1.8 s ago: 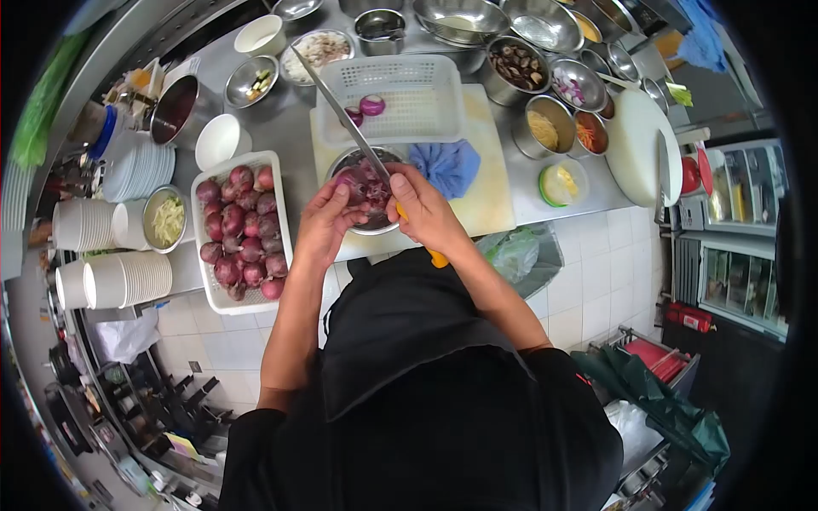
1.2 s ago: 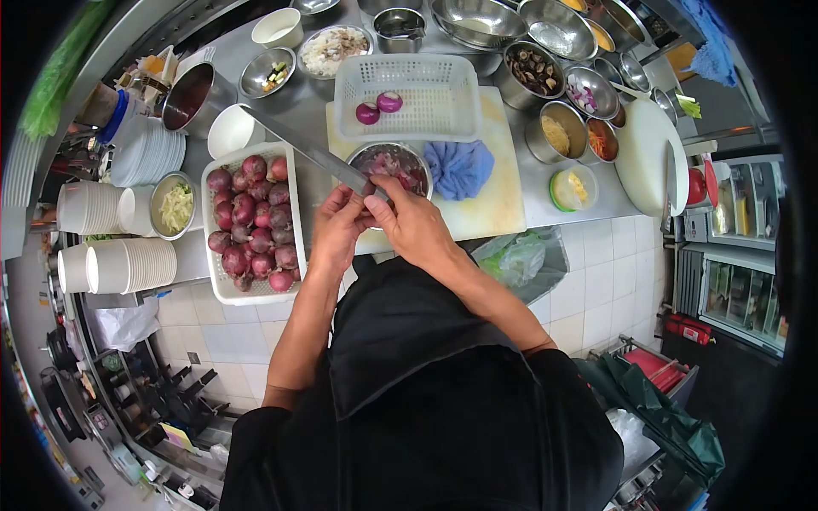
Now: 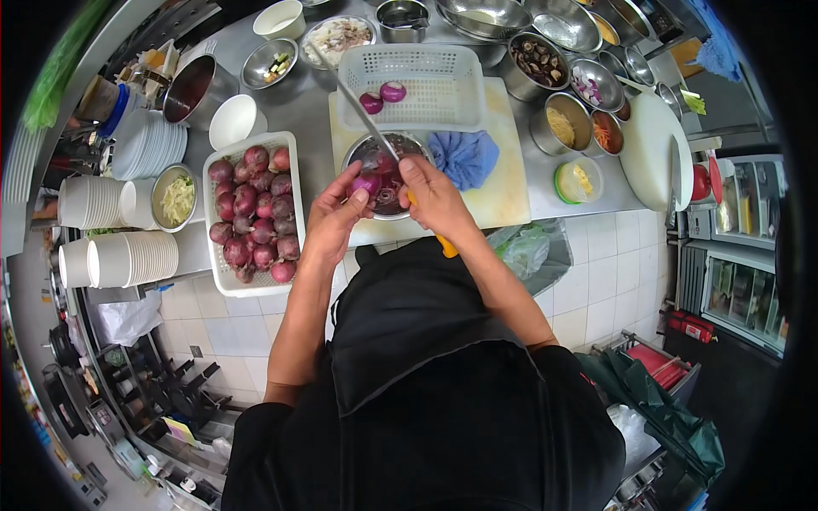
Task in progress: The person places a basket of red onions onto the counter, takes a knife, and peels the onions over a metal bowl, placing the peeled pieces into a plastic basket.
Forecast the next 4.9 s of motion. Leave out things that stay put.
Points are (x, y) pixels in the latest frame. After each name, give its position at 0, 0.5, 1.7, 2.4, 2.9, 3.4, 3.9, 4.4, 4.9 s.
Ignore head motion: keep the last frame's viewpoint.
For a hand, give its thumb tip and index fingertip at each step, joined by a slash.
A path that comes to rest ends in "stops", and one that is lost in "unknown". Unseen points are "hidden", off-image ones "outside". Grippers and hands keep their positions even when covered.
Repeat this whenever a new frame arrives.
long knife with orange handle: (386, 147) (338, 173) (357, 167) (398, 152) (385, 193) (376, 188) (369, 166) (362, 172) (398, 156)
red onion: (366, 187) (353, 189) (364, 182) (371, 194) (351, 182) (349, 179) (371, 189) stops
left hand: (364, 187)/(364, 166) (371, 188)/(356, 162) (348, 176)/(373, 169) (361, 199)/(369, 167) (363, 185)/(343, 151) (371, 188)/(343, 149) (354, 185)/(375, 182) (363, 187)/(374, 182) (363, 195)/(363, 171)
right hand: (403, 161)/(392, 168) (383, 195)/(385, 177) (384, 185)/(382, 176) (413, 160)/(404, 160) (408, 198)/(403, 190) (401, 204)/(401, 192) (403, 197)/(395, 177) (391, 196)/(389, 176) (421, 172)/(413, 159)

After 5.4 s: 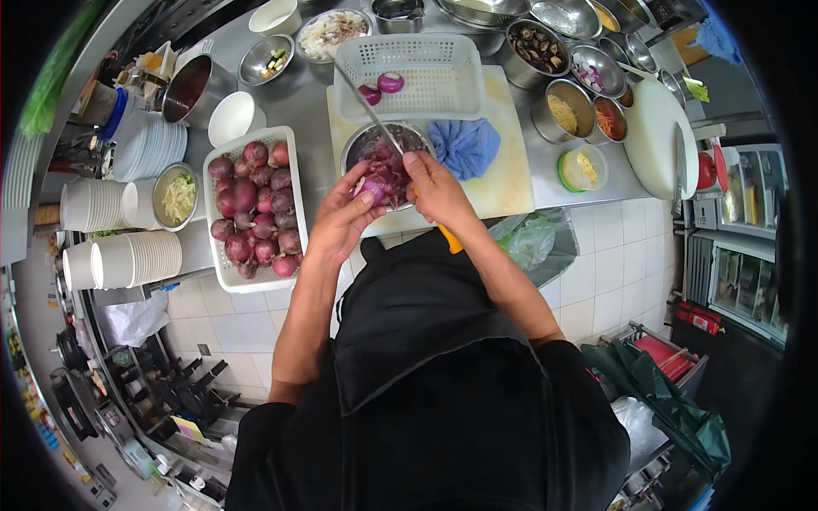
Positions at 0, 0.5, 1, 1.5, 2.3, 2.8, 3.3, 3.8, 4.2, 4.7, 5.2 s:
long knife with orange handle: (397, 149) (371, 157) (391, 149) (373, 164) (390, 153) (389, 150) (404, 130) (377, 145) (372, 154) (376, 146) (352, 163)
red onion: (374, 190) (368, 178) (364, 182) (357, 176) (368, 183) (370, 187) (343, 185) (355, 189) (359, 180) (344, 178) (355, 187)
left hand: (368, 187)/(369, 162) (366, 174)/(361, 160) (354, 180)/(364, 158) (348, 172)/(357, 160) (363, 184)/(367, 164) (369, 187)/(364, 158) (353, 191)/(336, 159) (344, 189)/(358, 166) (347, 180)/(360, 160) (352, 188)/(336, 152) (359, 204)/(353, 157)
right hand: (407, 153)/(401, 164) (390, 169)/(380, 173) (410, 155)/(403, 151) (394, 172)/(382, 175) (408, 158)/(394, 161) (402, 154)/(396, 165) (416, 142)/(408, 151) (394, 156)/(388, 162) (389, 161)/(375, 175) (400, 152)/(392, 146) (378, 180)/(378, 168)

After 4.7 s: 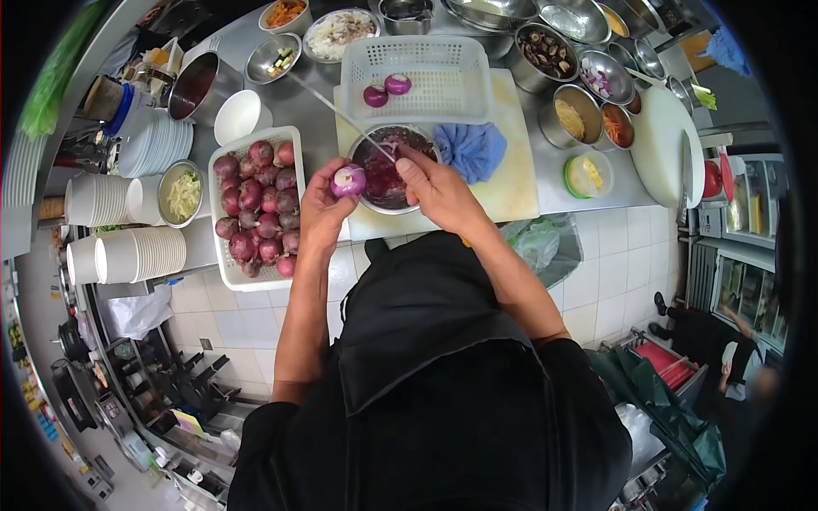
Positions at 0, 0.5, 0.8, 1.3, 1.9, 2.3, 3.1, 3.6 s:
long knife with orange handle: (381, 151) (357, 167) (380, 153) (336, 173) (409, 137) (461, 135) (506, 138) (483, 148)
red onion: (349, 180) (360, 190) (340, 179) (349, 181) (383, 145) (381, 123) (449, 91) (449, 91)
left hand: (356, 191)/(342, 154) (364, 207)/(359, 160) (325, 190)/(343, 156) (364, 192)/(338, 145) (399, 161)/(379, 115) (395, 136)/(377, 98) (353, 195)/(345, 173) (316, 317)/(307, 304)
right hand: (405, 157)/(398, 150) (383, 184)/(383, 171) (403, 159)/(400, 169) (374, 189)/(371, 173) (433, 145)/(412, 156) (478, 147)/(461, 152) (477, 161)/(475, 153) (333, 31)/(337, 27)

